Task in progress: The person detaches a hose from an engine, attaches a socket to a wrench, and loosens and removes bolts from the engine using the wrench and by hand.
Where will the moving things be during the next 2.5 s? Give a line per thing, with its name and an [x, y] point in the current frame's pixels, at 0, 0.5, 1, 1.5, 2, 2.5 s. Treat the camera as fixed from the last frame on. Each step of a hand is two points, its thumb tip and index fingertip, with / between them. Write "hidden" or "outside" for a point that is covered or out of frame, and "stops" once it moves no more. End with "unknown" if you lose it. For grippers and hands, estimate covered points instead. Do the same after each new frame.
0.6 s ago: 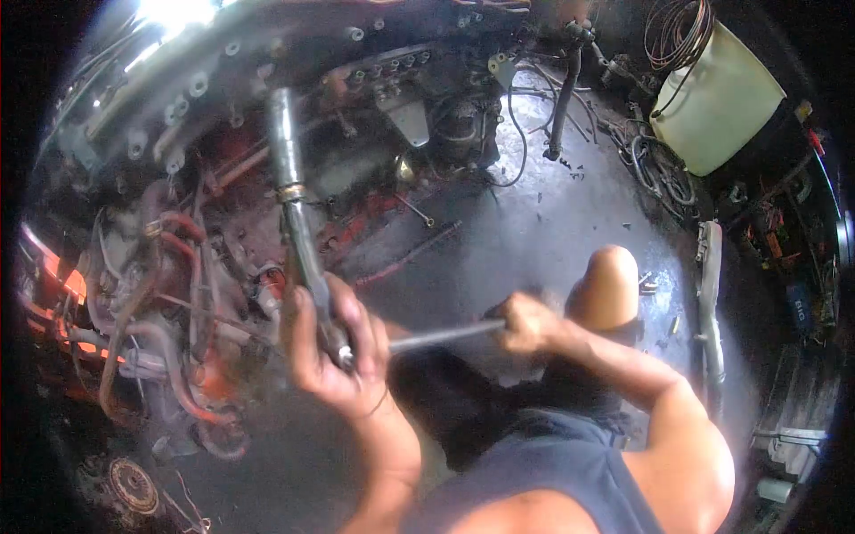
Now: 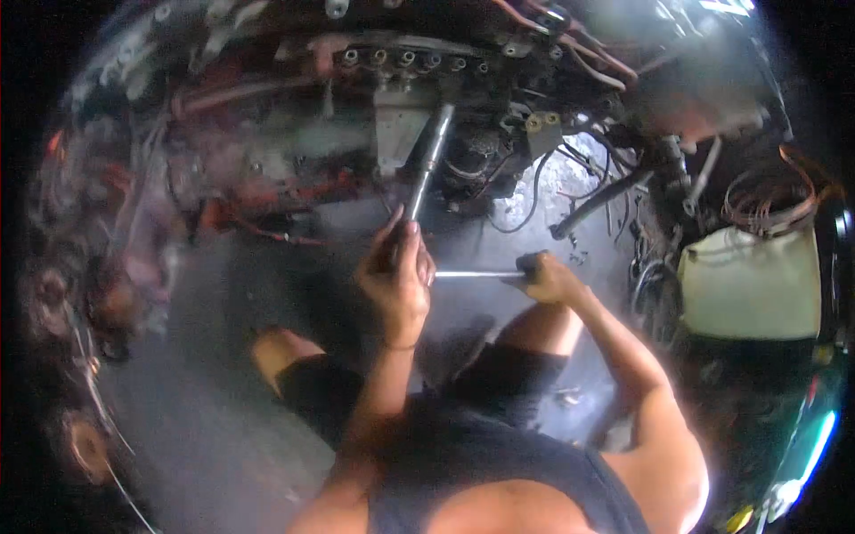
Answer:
long metal socket wrench with extension: [457, 275] [488, 230] [499, 221] [503, 219] [522, 221] [508, 223]
left hand: [414, 229]/[406, 209] [457, 191]/[451, 188] [473, 182]/[465, 178] [481, 176]/[471, 175] [481, 175]/[479, 184] [470, 171]/[465, 178]
right hand: [511, 282]/[522, 277] [525, 236]/[535, 234] [531, 230]/[542, 225] [529, 225]/[535, 223] [578, 229]/[590, 234] [571, 238]/[582, 243]

